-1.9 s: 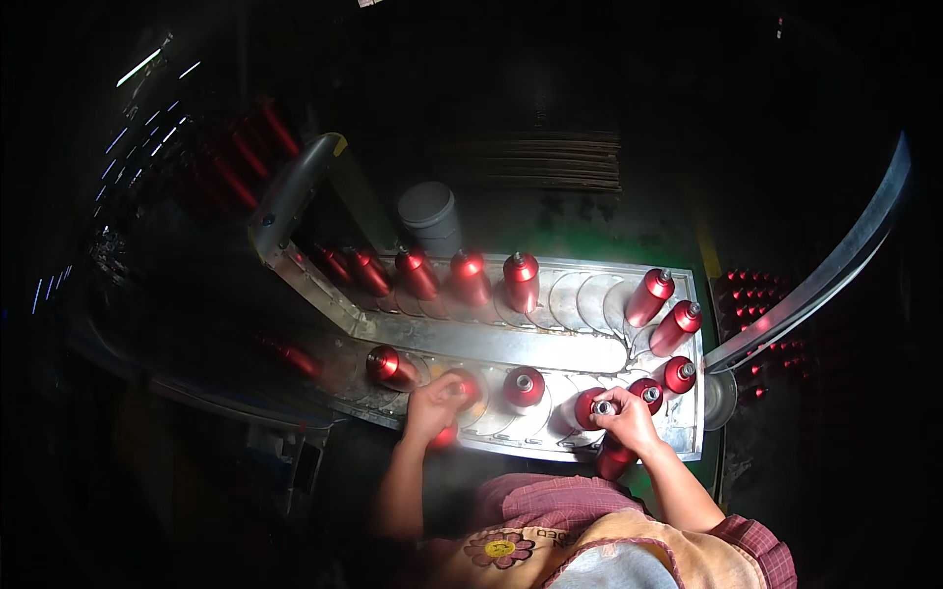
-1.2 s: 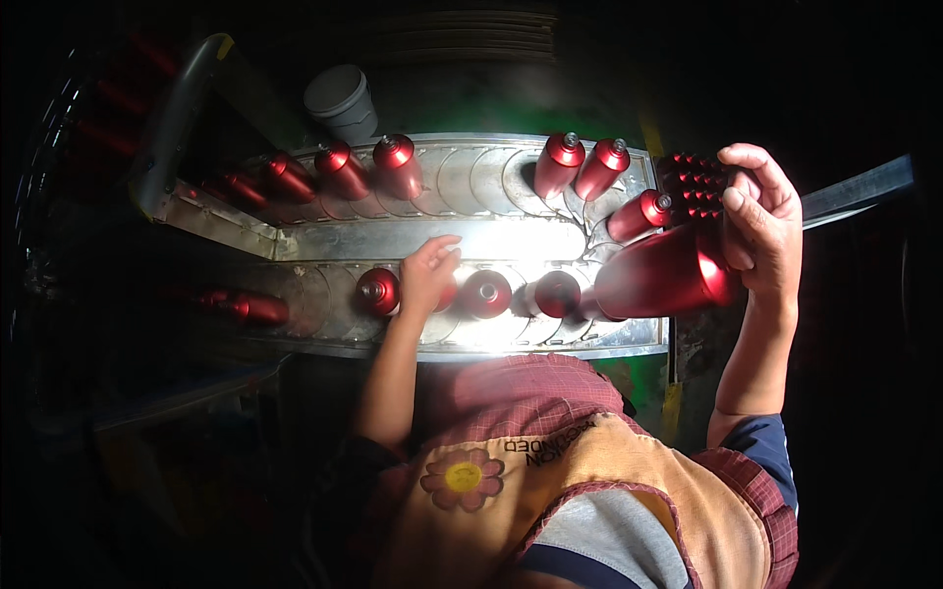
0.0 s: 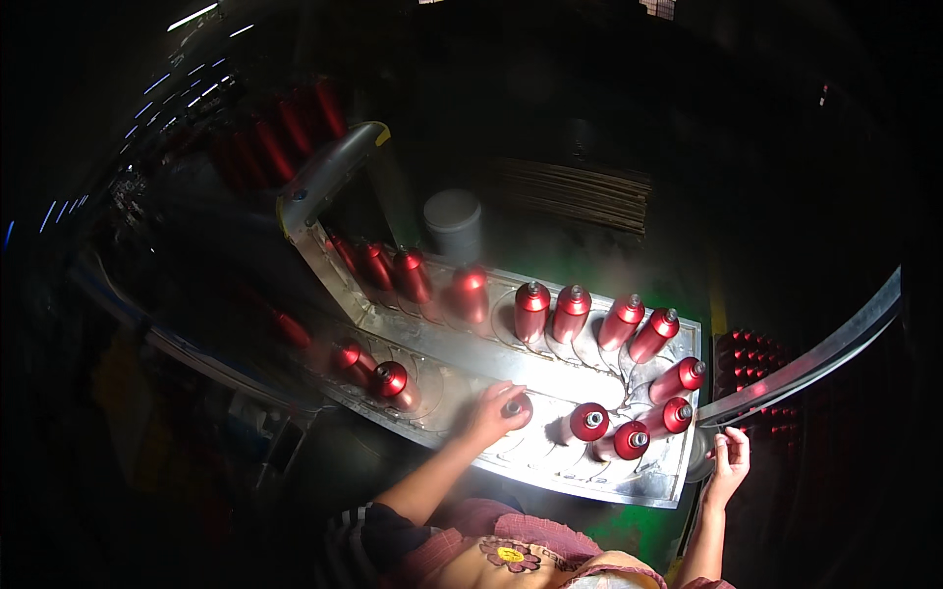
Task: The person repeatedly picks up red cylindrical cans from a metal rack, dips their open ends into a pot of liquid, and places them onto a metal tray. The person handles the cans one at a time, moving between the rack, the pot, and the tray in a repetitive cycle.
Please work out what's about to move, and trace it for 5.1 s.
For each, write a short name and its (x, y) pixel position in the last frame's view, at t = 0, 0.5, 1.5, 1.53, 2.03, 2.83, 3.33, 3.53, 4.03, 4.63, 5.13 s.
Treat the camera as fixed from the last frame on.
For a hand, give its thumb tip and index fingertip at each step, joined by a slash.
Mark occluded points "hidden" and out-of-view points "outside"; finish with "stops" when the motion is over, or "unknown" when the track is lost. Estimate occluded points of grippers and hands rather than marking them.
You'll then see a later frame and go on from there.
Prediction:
red metal can: (514, 409) (544, 405) hidden hidden hidden hidden hidden hidden hidden hidden hidden
red metal can: hidden (705, 408) (705, 408) (705, 408) (707, 406) (713, 413) (659, 441) (646, 445) (695, 432) (722, 418) (728, 415)
red metal can: hidden hidden (740, 412) (740, 412) (734, 408) (751, 426) (727, 433) (719, 437) (740, 421) stops
left hand: (524, 413)/(523, 392) (577, 456)/(578, 460) (723, 417)/(729, 407) (722, 417)/(728, 407) (722, 408)/(730, 399) (724, 407)/(722, 398) (670, 419)/(677, 423) (655, 425)/(664, 428) (695, 405)/(691, 409) (724, 426)/(730, 419) (717, 382)/(723, 372)
right hand: (721, 438)/(726, 431) (739, 508)/(744, 499) (748, 459)/(752, 443) (743, 454)/(747, 438) (724, 420)/(725, 409) (753, 428)/(750, 420) (717, 425)/(706, 427) (708, 427)/(696, 429) (744, 421)/(740, 413) (737, 434)/(740, 421) (750, 399)/(753, 390)

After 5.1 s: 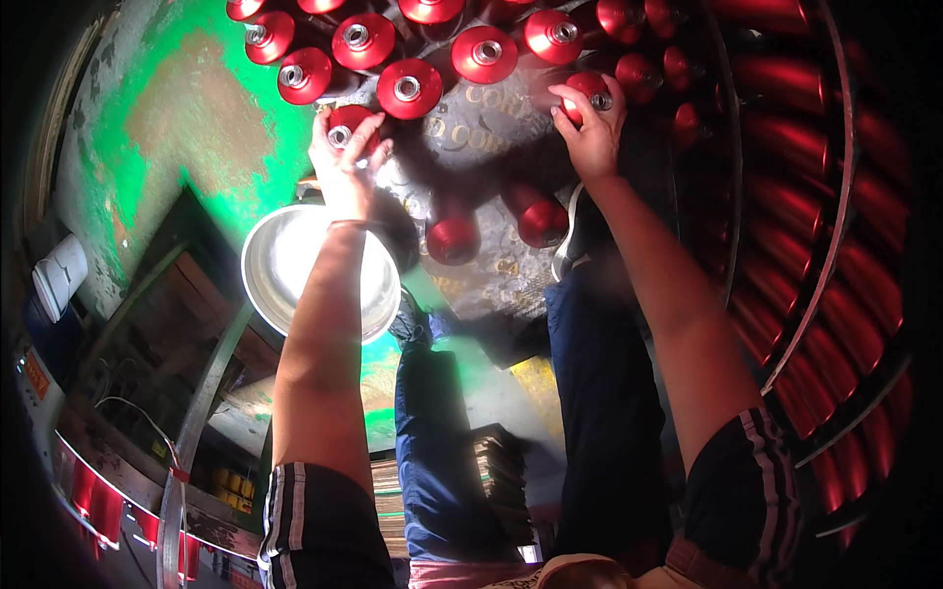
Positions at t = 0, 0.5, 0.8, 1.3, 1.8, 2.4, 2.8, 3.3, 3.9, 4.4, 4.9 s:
red metal can: (351, 133) (306, 377) (273, 419) (294, 352) (396, 173) (405, 191) stops
red metal can: (586, 97) (498, 340) (387, 424) (480, 317) (536, 146) (539, 175) stops
red metal can: (408, 88) (408, 88) (408, 88) (408, 88) (408, 88) (408, 88) (394, 95) (301, 387) (283, 425) (277, 240) (333, 130)
red metal can: (483, 54) (483, 54) (483, 54) (483, 54) (483, 54) (483, 54) (503, 62) (415, 405) (367, 441) (631, 218) (598, 143)
left hand: (385, 144)/(378, 115) (244, 353)/(256, 320) (276, 392)/(298, 383) (245, 332)/(244, 309) (427, 195)/(429, 174) (439, 135)/(460, 100) (413, 134)/(429, 91) (262, 370)/(252, 336) (275, 384)/(294, 379) (223, 249)/(207, 222) (364, 149)/(359, 120)
right hand: (557, 115)/(556, 90) (562, 307)/(533, 257) (360, 369)/(345, 367) (543, 286)/(516, 237) (521, 178)/(508, 151) (468, 99)/(446, 62) (493, 104)/(467, 68) (453, 350)/(417, 319) (354, 387)/(336, 381) (677, 235)/(689, 190) (575, 170)/(575, 143)

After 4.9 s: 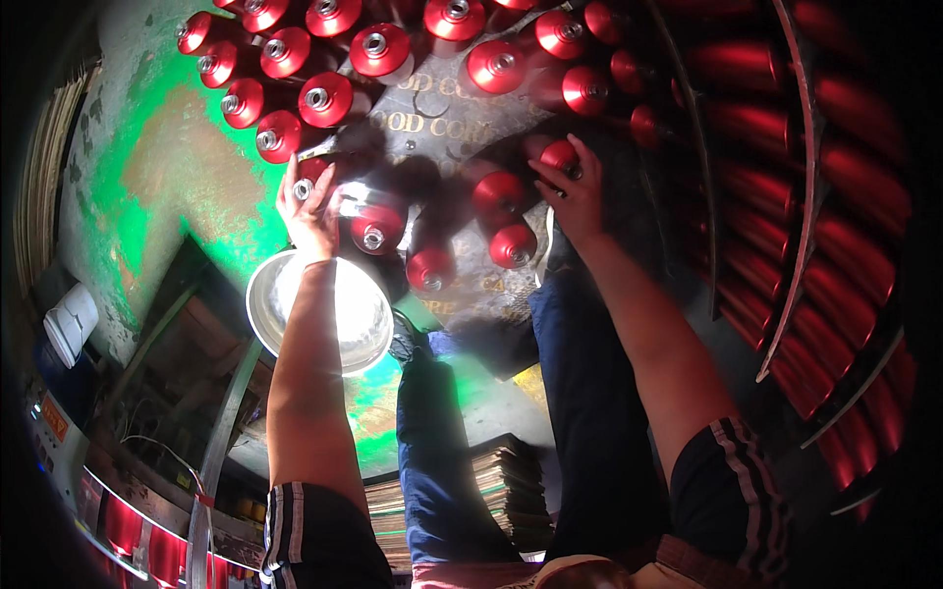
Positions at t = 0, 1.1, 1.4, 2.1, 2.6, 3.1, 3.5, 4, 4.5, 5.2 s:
red metal can: hidden (416, 125) (323, 361) (281, 436) (336, 275) (442, 117) (454, 149) stops
red metal can: hidden (660, 180) (551, 345) (356, 464) (650, 244) (636, 164) (631, 188) stops
red metal can: hidden (580, 92) (580, 92) (580, 92) (580, 92) (580, 92) (581, 95) (583, 100) (576, 97) (220, 467)
red metal can: hidden (630, 72) (630, 72) (630, 72) (630, 72) (630, 72) (630, 72) (624, 71) (651, 87) outside
left hand: (343, 194)/(334, 169) (434, 174)/(429, 136) (251, 359)/(248, 308) (272, 403)/(287, 392) (255, 275)/(248, 226) (469, 144)/(479, 119) (580, 136)/(606, 111) (594, 129)/(617, 118) (589, 139)/(614, 117) (244, 476)/(255, 472)
right hand: (541, 187)/(536, 162) (667, 204)/(681, 176) (603, 335)/(596, 291) (342, 420)/(321, 414) (694, 263)/(707, 223) (613, 178)/(622, 154) (618, 124)/(620, 85) (600, 90)/(600, 63) (628, 104)/(631, 73) (449, 587)/outside

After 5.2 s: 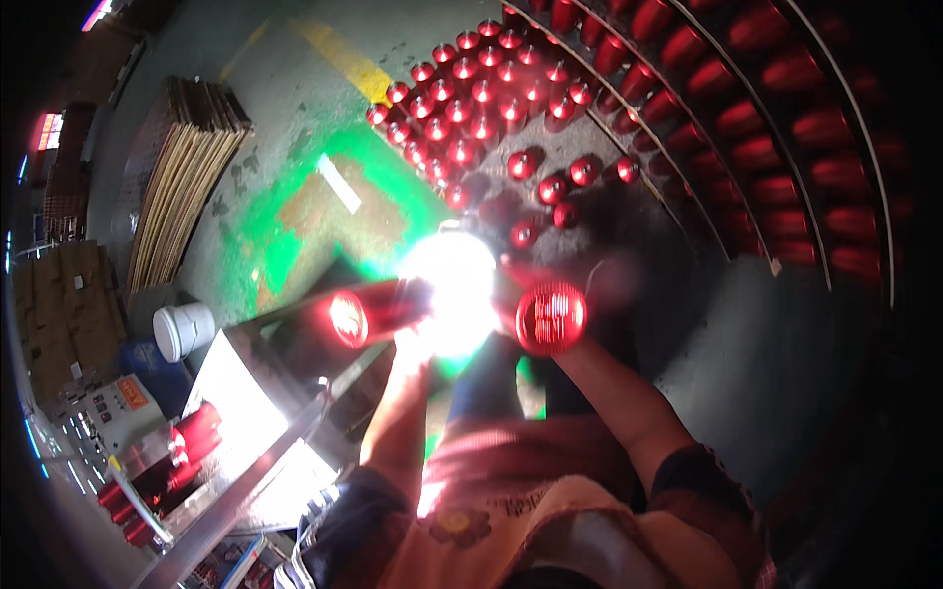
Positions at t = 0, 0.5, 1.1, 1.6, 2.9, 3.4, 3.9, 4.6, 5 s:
red metal can: (523, 234) (523, 234) (523, 234) (523, 234) (523, 234) (523, 234) (522, 211) (514, 252) (453, 334)
red metal can: (563, 215) (563, 215) (563, 215) (563, 215) (563, 215) (563, 215) (560, 192) (566, 328) (562, 422)
red metal can: (497, 211) (497, 211) (497, 211) (497, 211) (497, 211) (497, 211) (497, 211) (516, 206) (530, 333)
red metal can: (553, 188) (553, 188) (553, 188) (553, 188) (553, 188) (553, 188) (546, 172) (584, 211) (640, 355)
red metal can: (371, 314) (455, 441) (268, 496) (204, 428) hidden hidden hidden hidden hidden
red metal can: (542, 312) (618, 446) (512, 508) (231, 458) hidden hidden hidden hidden hidden
left hand: (399, 295)/(412, 283) (447, 472)/(462, 465) (245, 520)/(234, 510) (200, 444)/(188, 440) (440, 376)/(450, 367) (503, 255)/(502, 247) (531, 212)/(530, 203) (503, 236)/(499, 226) (498, 362)/(504, 346)
right hand: (532, 277)/(515, 281) (606, 446)/(579, 452) (500, 528)/(483, 520) (222, 488)/(206, 480) (579, 416)/(582, 402) (557, 271)/(564, 252) (547, 191)/(553, 179) (588, 242)/(592, 229) (641, 386)/(650, 374)

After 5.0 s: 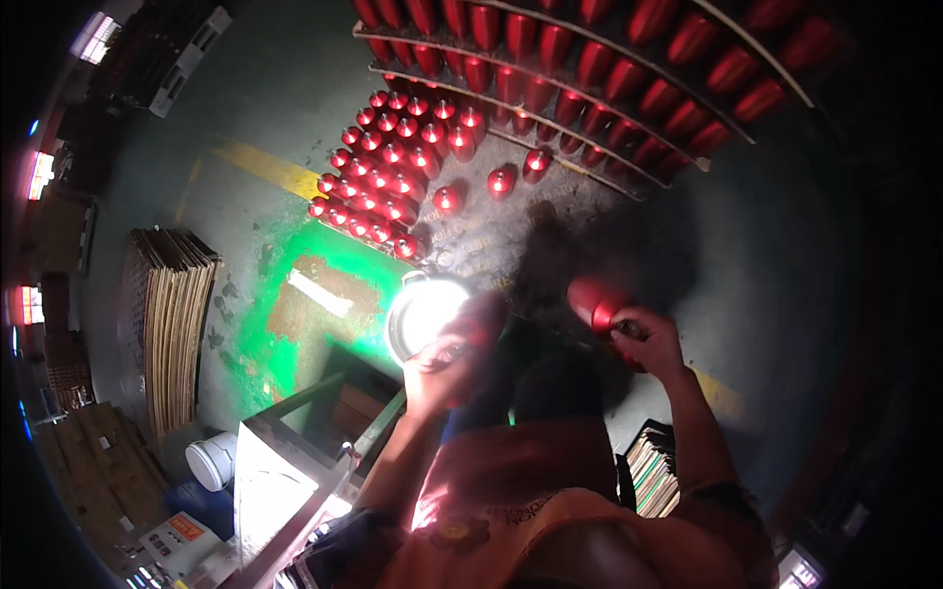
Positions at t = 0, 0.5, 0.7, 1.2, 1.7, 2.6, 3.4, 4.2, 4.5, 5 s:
red metal can: (439, 368) (395, 500) (380, 545) outside (284, 576) (247, 553) (247, 553) hidden hidden hidden
red metal can: (566, 393) (604, 528) (581, 552) outside (291, 554) (252, 581) hidden hidden hidden hidden
red metal can: (474, 324) (452, 576) outside outside (259, 572) (251, 564) outside hidden hidden hidden
red metal can: (597, 306) (565, 513) (536, 547) outside (267, 549) (253, 569) hidden hidden hidden hidden
red metal can: (408, 246) (408, 246) (408, 246) (408, 246) (408, 246) (408, 246) (408, 246) (408, 246) (408, 246) outside
red metal can: (536, 163) (536, 163) (536, 163) (536, 163) (536, 163) (536, 163) (536, 163) (536, 163) (536, 163) (640, 486)
left hand: (464, 362)/(463, 346) (462, 582)/(452, 570) outside outside (262, 563)/(257, 556) (254, 540)/(246, 531) (427, 584)/(427, 580) (490, 527)/(475, 521) (495, 571)/(482, 566) outside
right hand: (612, 334)/(615, 318) (585, 529)/(578, 524) (555, 551)/(546, 547) outside (263, 562)/(256, 554) (340, 571)/(333, 564) (463, 509)/(454, 503) (598, 522)/(585, 513) (536, 557)/(511, 561) (634, 481)/(627, 476)

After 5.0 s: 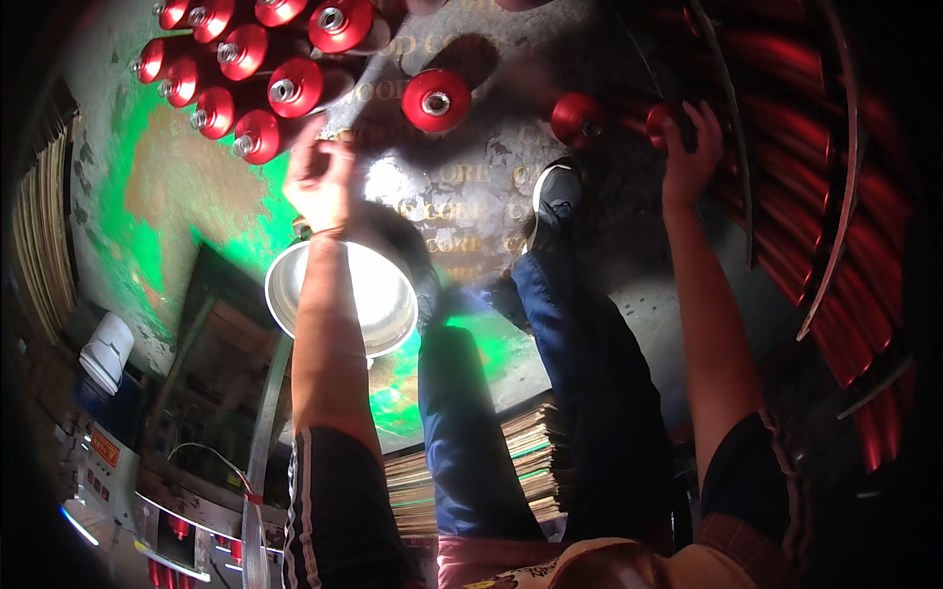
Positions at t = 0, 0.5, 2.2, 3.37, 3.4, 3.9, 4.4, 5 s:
red metal can: (317, 159) hidden hidden (356, 168) (352, 173) (315, 197) (315, 197) hidden
red metal can: (576, 118) (524, 134) (582, 17) (366, 38) (368, 41) (370, 68) stops
red metal can: (436, 100) (373, 129) (494, 49) (333, 116) (333, 119) (331, 141) stops
red metal can: (662, 125) (579, 146) (620, 51) (442, 2) (439, 8) (416, 8) (317, 59) (317, 59)
left hand: (347, 138)/(322, 115) (385, 140)/(375, 119) (479, 69)/(470, 56) (321, 116)/(309, 108) (314, 128)/(301, 121) (354, 214)/(335, 208) (462, 166)/(431, 158) (392, 249)/(380, 247)
right hand: (664, 115)/(676, 99) (552, 143)/(555, 116) (607, 16)/(604, 8) (379, 24)/(360, 23) (377, 33)/(359, 32) (354, 17)/(338, 10) (500, 131)/(463, 129) (448, 138)/(418, 139)

